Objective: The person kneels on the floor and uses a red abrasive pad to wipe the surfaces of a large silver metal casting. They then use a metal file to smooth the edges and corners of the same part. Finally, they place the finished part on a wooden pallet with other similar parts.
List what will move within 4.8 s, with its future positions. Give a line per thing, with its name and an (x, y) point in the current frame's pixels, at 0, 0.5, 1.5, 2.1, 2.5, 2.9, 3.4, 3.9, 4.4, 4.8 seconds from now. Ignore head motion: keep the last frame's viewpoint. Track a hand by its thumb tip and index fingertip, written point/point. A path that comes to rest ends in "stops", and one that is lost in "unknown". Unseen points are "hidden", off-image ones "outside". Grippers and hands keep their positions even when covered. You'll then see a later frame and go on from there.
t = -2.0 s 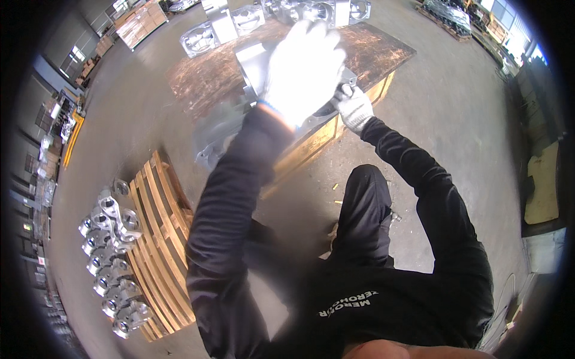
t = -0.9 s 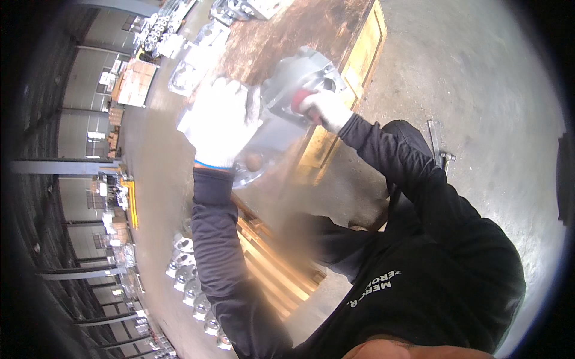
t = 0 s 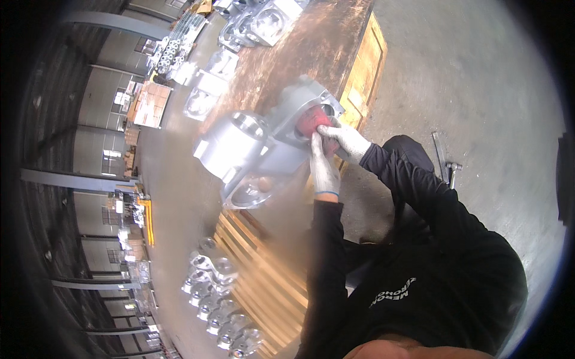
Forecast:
large silver metal casting: (268, 144) (268, 144) (265, 148) (257, 161) (257, 161) (263, 146) (265, 149) (263, 144) (259, 146) (258, 147)
red abrasive pad: (316, 124) (314, 123) (321, 119) (343, 127) (368, 71) (345, 94) (336, 144) (328, 151) (317, 152) (324, 151)
left hand: (311, 142)/(317, 134) (314, 122)/(307, 120) (322, 108)/(323, 106) (348, 135)/(343, 130) (252, 147)/(215, 161) (202, 137)/(185, 138) (187, 133)/(182, 133) (187, 134)/(185, 133) (185, 139)/(183, 138) (185, 139)/(185, 137)
right hand: (321, 128)/(317, 124) (290, 75)/(297, 59) (299, 83)/(299, 75) (356, 118)/(351, 109) (361, 82)/(367, 78) (345, 107)/(345, 104) (346, 155)/(333, 149) (336, 167)/(319, 160) (318, 162)/(315, 157) (349, 157)/(331, 151)

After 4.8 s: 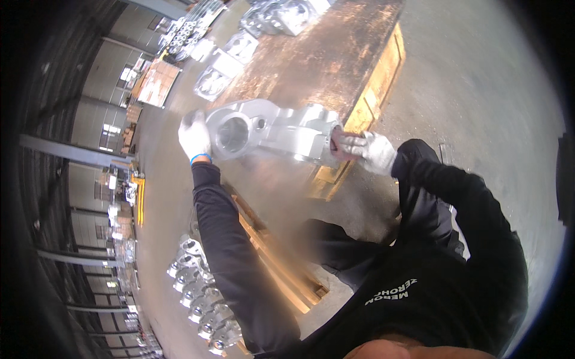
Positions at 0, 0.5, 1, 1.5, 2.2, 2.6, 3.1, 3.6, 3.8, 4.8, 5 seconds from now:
large silver metal casting: (271, 131) (273, 145) (282, 125) (272, 132) (271, 131) (269, 132) (269, 135) (269, 131) (271, 129) (267, 126) (267, 125)
red abrasive pad: (339, 144) (237, 136) (235, 129) (248, 137) (340, 172) (347, 165) (342, 175) (338, 164) (340, 154) (336, 141) (338, 143)
right hand: (363, 153)/(346, 145) (271, 136)/(251, 127) (236, 151)/(232, 141) (276, 140)/(255, 132) (349, 188)/(341, 170) (351, 181)/(346, 164) (342, 194)/(342, 176) (335, 184)/(340, 164) (339, 178)/(342, 157) (343, 166)/(340, 146) (339, 158)/(335, 143)

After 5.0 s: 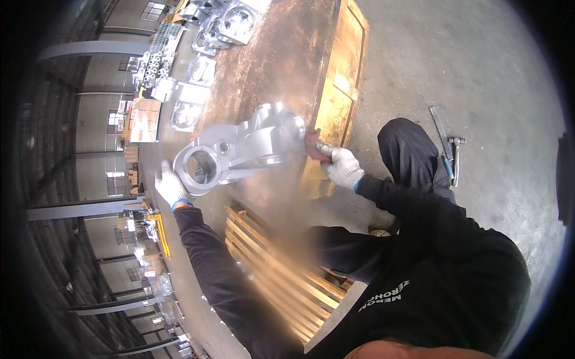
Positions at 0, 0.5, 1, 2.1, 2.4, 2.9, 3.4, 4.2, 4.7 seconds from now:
large silver metal casting: (241, 148) (240, 147) (240, 148) (241, 147) (243, 148) (244, 162) (246, 178) (236, 179) (239, 175)
red abrasive pad: (314, 145) (296, 112) (289, 110) (291, 130) (290, 104) (304, 133) (307, 156) (213, 111) (312, 106)
left hand: (165, 160)/(168, 161) (165, 159)/(170, 161) (166, 159)/(171, 161) (166, 157)/(173, 160) (167, 156)/(173, 159) (168, 166)/(171, 164) (171, 174)/(173, 170) (173, 178)/(174, 173) (178, 167)/(177, 163)
right hand: (320, 161)/(312, 145) (314, 129)/(301, 113) (301, 123)/(291, 105) (309, 149)/(292, 130) (304, 116)/(294, 102) (312, 134)/(307, 135) (321, 153)/(301, 149) (220, 122)/(217, 115) (249, 120)/(250, 116)

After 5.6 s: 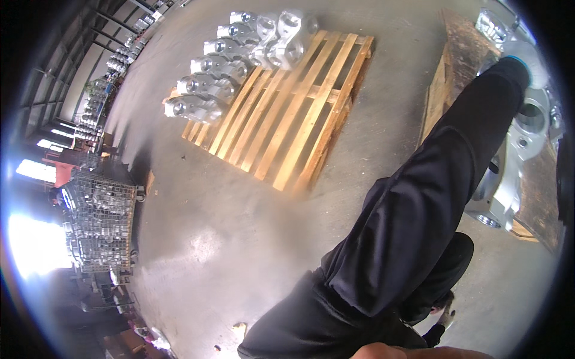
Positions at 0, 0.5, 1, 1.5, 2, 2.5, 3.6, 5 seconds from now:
large silver metal casting: (517, 153) (504, 133) (480, 118) (331, 125) (112, 171) (140, 152) (174, 126) (177, 130)
right hand: (452, 301)/(455, 308) (541, 207)/(539, 195) (522, 170)/(504, 167) (402, 61)/(403, 66) (128, 129)/(133, 126) (149, 137)/(152, 143) (177, 136)/(180, 142) (185, 138)/(186, 142)

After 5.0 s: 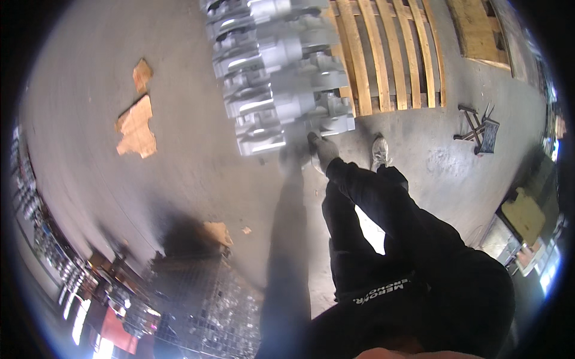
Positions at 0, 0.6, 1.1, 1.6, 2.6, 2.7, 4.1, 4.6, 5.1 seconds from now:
left hand: (290, 142)/(296, 143) (280, 146)/(285, 146) (301, 171)/(305, 173) (404, 196)/(402, 197) (496, 40)/(492, 37) (495, 39)/(491, 35) (487, 43)/(479, 39) unknown
right hand: (313, 132)/(309, 136) (306, 144)/(308, 144) (432, 172)/(428, 177) (469, 184)/(466, 184) (519, 104)/(516, 103) (520, 98)/(517, 98) unknown

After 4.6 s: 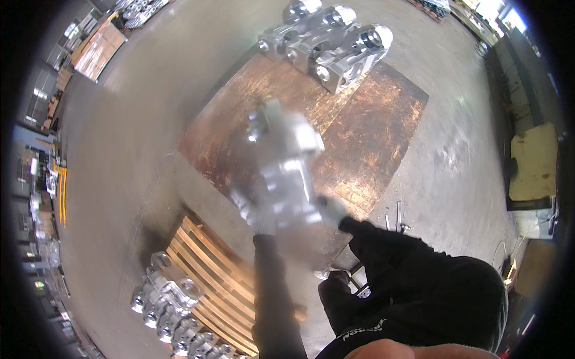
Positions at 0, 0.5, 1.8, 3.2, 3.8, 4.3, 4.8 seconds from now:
large silver metal casting: (283, 166) (303, 183) (299, 200) (299, 200) (297, 221) (307, 207) (319, 198)
large silver metal casting: (350, 61) (352, 62) (402, 113) (435, 203) stops
metal file with teal handle: (387, 220) (387, 220) (387, 220) (387, 220) (379, 226) (405, 198) (350, 207)
left hand: (260, 182)/(236, 178) (339, 182)/(317, 164) (308, 245)/(281, 244) (318, 265)/(292, 256) (319, 253)/(299, 243) (342, 242)/(330, 236) (375, 227)/(367, 217)
right hand: (312, 203)/(312, 202) (341, 88)/(347, 92) (357, 146)/(360, 129) (393, 240)/(394, 239) (381, 239)/(383, 237) (401, 213)/(405, 205) (367, 235)/(368, 225)

